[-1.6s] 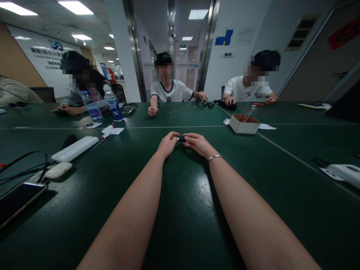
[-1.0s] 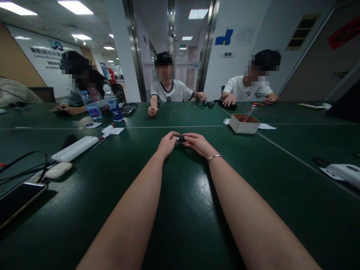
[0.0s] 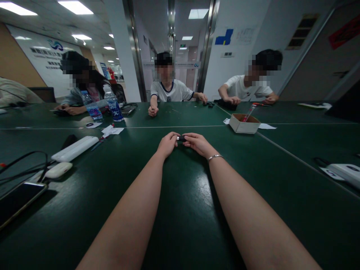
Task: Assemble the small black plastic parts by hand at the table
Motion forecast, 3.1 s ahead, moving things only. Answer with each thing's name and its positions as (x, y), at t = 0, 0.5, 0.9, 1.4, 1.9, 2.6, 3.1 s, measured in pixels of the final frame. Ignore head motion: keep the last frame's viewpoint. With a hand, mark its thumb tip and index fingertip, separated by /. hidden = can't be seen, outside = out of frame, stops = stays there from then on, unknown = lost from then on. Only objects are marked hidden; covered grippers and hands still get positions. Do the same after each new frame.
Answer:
right hand: (184, 138)/(183, 135) (184, 138)/(183, 135) (183, 138)/(183, 135) (183, 138)/(183, 135) (183, 138)/(183, 136) (181, 139)/(181, 137) (177, 144)/(175, 137)

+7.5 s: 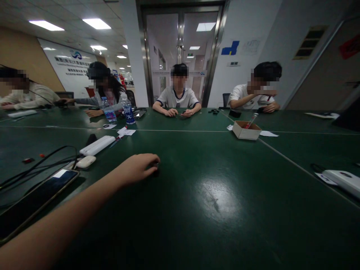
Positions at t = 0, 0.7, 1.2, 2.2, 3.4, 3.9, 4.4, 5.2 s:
small black plastic part: (156, 164) (186, 145) (186, 146) (184, 140) stops
left hand: (155, 169)/(158, 166) (190, 147)/(190, 146) (188, 146)/(188, 145) (178, 138)/(176, 136) (180, 138)/(178, 143) (179, 139)/(177, 146) (179, 138)/(177, 145) (177, 140)/(179, 139)

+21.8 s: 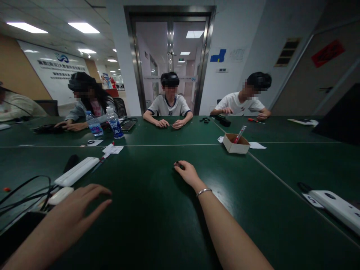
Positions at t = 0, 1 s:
left hand: (116, 198)/(121, 193) (173, 164)/(175, 163)

